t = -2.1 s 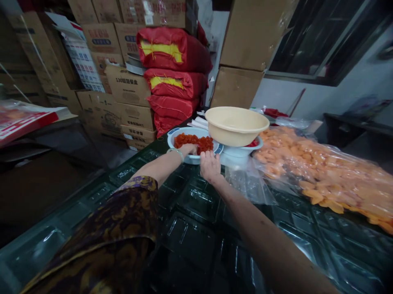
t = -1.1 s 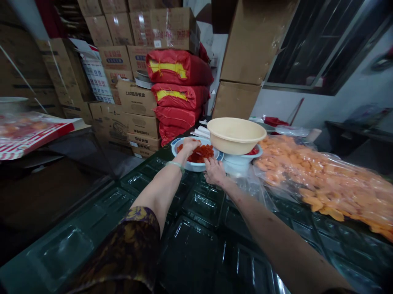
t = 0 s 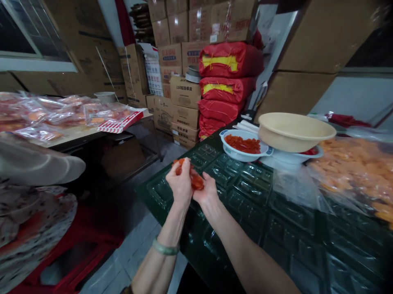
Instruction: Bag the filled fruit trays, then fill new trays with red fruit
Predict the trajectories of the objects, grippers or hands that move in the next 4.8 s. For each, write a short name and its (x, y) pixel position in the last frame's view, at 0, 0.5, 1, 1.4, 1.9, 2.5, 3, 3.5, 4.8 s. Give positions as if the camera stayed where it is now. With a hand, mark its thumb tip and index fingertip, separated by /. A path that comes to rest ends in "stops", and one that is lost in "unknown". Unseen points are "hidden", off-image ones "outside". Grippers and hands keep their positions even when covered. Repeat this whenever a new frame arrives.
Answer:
large handful of red fruit pieces: (185, 170) (178, 172) (172, 185) (173, 186) (173, 188) (173, 189) (174, 191) (176, 193) (153, 204)
small handful of red fruit pieces: (197, 182) (206, 174) (209, 148) (213, 146) (213, 148) (208, 148) (216, 149) (213, 151) (183, 159)
left hand: (187, 160)/(188, 163) (176, 160)/(178, 162) (172, 173)/(174, 177) (172, 176)/(174, 179) (172, 178)/(174, 182) (173, 178)/(175, 183) (174, 180)/(175, 185) (176, 183)/(178, 187) (151, 192)/(154, 195)
right hand: (202, 174)/(197, 171) (203, 166)/(199, 166) (204, 143)/(205, 145) (207, 142)/(209, 144) (208, 144)/(210, 148) (204, 144)/(207, 144) (212, 149)/(215, 151) (211, 153)/(213, 155) (183, 154)/(184, 151)

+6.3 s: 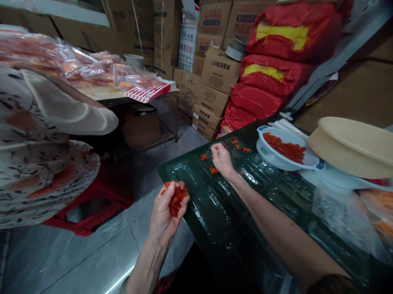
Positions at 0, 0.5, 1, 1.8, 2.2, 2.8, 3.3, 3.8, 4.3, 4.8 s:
large handful of red fruit pieces: (177, 198) (175, 199) (180, 201) (189, 208) (189, 207) (195, 211) (204, 214) (212, 217) (219, 220) (227, 211)
small handful of red fruit pieces: (214, 154) (217, 152) (215, 165) (235, 167) (221, 168) (234, 177) (242, 170) (244, 174) (235, 171) (237, 170)
left hand: (178, 183)/(179, 186) (177, 184)/(177, 187) (183, 186)/(181, 189) (191, 193)/(189, 193) (191, 192)/(188, 193) (197, 196)/(195, 196) (206, 198)/(202, 199) (215, 199)/(212, 201) (225, 204)/(220, 205) (232, 196)/(227, 197)
right hand: (211, 150)/(212, 151) (212, 150)/(214, 156) (213, 167)/(215, 167) (232, 159)/(229, 163) (223, 168)/(223, 169) (235, 173)/(232, 168) (243, 170)/(239, 168) (247, 175)/(244, 177) (239, 174)/(237, 176) (239, 171)/(235, 170)

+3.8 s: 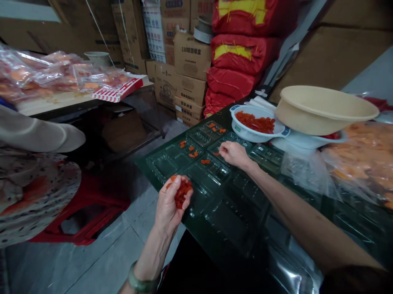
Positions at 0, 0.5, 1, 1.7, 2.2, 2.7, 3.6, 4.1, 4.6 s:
large handful of red fruit pieces: (182, 192) (188, 193) (196, 185) (202, 182) (195, 165) (192, 162) (174, 182) (178, 181) (175, 179)
small handful of red fruit pieces: hidden hidden hidden hidden (209, 175) (213, 178) (231, 164) (236, 136) (245, 143)
left hand: (182, 176)/(182, 180) (191, 178)/(191, 182) (198, 171)/(197, 174) (214, 179)/(217, 176) (203, 157)/(203, 153) (191, 148)/(190, 147) (175, 169)/(174, 167) (180, 167)/(181, 167) (177, 165)/(177, 166)
right hand: (221, 153)/(219, 155) (216, 154)/(214, 157) (214, 151)/(212, 152) (212, 169)/(197, 171) (208, 166)/(210, 170) (207, 167)/(206, 165) (225, 161)/(227, 164) (232, 128)/(231, 130) (243, 131)/(243, 133)

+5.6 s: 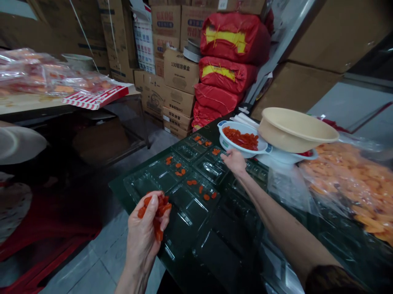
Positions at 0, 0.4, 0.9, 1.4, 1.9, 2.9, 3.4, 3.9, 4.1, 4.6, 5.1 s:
large handful of red fruit pieces: (157, 213) (157, 213) (159, 210) (161, 210) (187, 219) (250, 226) (233, 206) (211, 208) (214, 208) (211, 208) (210, 209)
small handful of red fruit pieces: (226, 156) (228, 158) (217, 152) (222, 154) (262, 175) hidden hidden hidden hidden hidden hidden
small handful of red fruit pieces: hidden hidden hidden hidden hidden hidden (269, 201) (270, 179) (270, 174) (269, 174) (263, 171)
left hand: (160, 196)/(161, 195) (158, 197)/(159, 195) (159, 194)/(160, 193) (161, 194)/(163, 194) (191, 202)/(188, 199) (265, 221)/(271, 217) (247, 197)/(245, 194) (225, 201)/(222, 197) (227, 201)/(224, 198) (224, 202)/(223, 199) (223, 203)/(221, 200)
right hand: (221, 155)/(224, 155) (227, 155)/(227, 154) (219, 152)/(218, 151) (223, 152)/(224, 149) (259, 176)/(256, 169) (241, 201)/(238, 204) (263, 184)/(263, 189) unknown

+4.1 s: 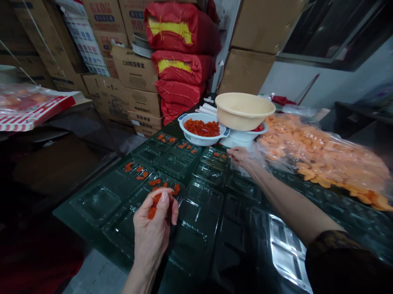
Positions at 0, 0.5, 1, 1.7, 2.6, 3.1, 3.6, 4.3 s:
large handful of red fruit pieces: (155, 205) (155, 206) (155, 207) (152, 208) (144, 210) (142, 211) (146, 211) (148, 212)
small handful of red fruit pieces: (232, 155) (231, 155) (227, 154) (225, 147) (220, 148) (222, 146) (226, 152) (225, 151)
left hand: (168, 194)/(170, 191) (167, 196)/(169, 193) (167, 197)/(169, 194) (163, 198)/(166, 195) (157, 199)/(160, 196) (156, 199)/(158, 196) (159, 201)/(162, 197) (161, 201)/(163, 198)
right hand: (228, 149)/(228, 153) (226, 152)/(228, 156) (221, 153)/(222, 153) (221, 146)/(226, 152) (214, 141)/(213, 146) (216, 147)/(218, 149) (222, 154)/(222, 155) (221, 151)/(223, 156)

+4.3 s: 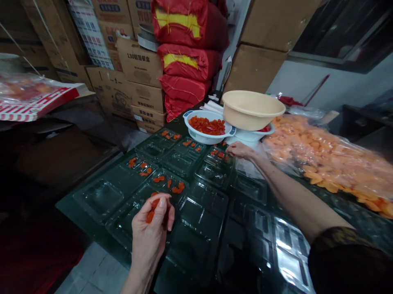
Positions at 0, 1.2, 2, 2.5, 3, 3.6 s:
large handful of red fruit pieces: (153, 210) (130, 228) (131, 240) (122, 239) (146, 230) (154, 236)
small handful of red fruit pieces: (230, 150) (231, 156) (208, 181) (210, 178) (214, 187) (234, 200)
left hand: (166, 200)/(168, 197) (148, 214)/(151, 209) (147, 224)/(151, 219) (141, 225)/(145, 220) (163, 218)/(166, 215) (171, 227)/(174, 223)
right hand: (226, 150)/(228, 156) (230, 156)/(229, 155) (203, 186)/(204, 187) (202, 177)/(207, 183) (220, 168)/(214, 176) (225, 189)/(228, 192)

